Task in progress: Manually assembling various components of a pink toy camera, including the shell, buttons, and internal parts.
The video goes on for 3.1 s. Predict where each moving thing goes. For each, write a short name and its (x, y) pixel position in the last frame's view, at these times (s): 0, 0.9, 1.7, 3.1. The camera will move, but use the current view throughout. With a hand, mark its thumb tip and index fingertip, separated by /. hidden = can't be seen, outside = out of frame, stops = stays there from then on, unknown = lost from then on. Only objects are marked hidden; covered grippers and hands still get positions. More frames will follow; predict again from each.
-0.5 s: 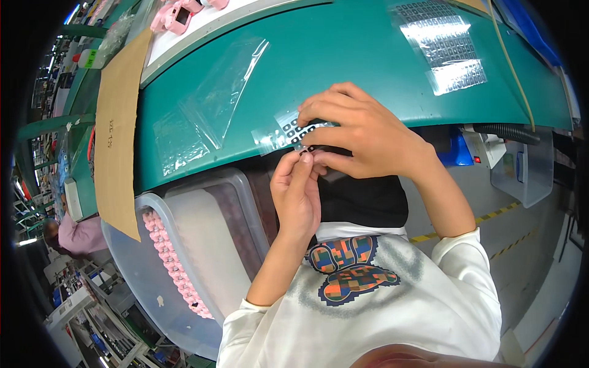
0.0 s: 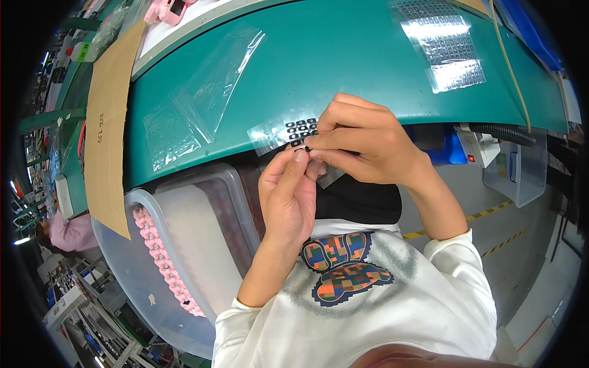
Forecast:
clear sheet of black stickers: (300, 131) (295, 65) (300, 44) (300, 44)
small black sticker: (306, 148) (364, 82) (394, 55) (399, 41)
pink toy camera shell: hidden hidden (185, 314) (198, 313)
left hand: (299, 158)/(306, 149) (298, 83)/(302, 81) (180, 278)/(177, 275) (204, 316)/(192, 314)
right hand: (321, 154)/(314, 150) (368, 92)/(367, 80) (400, 63)/(395, 56) (408, 48)/(403, 41)

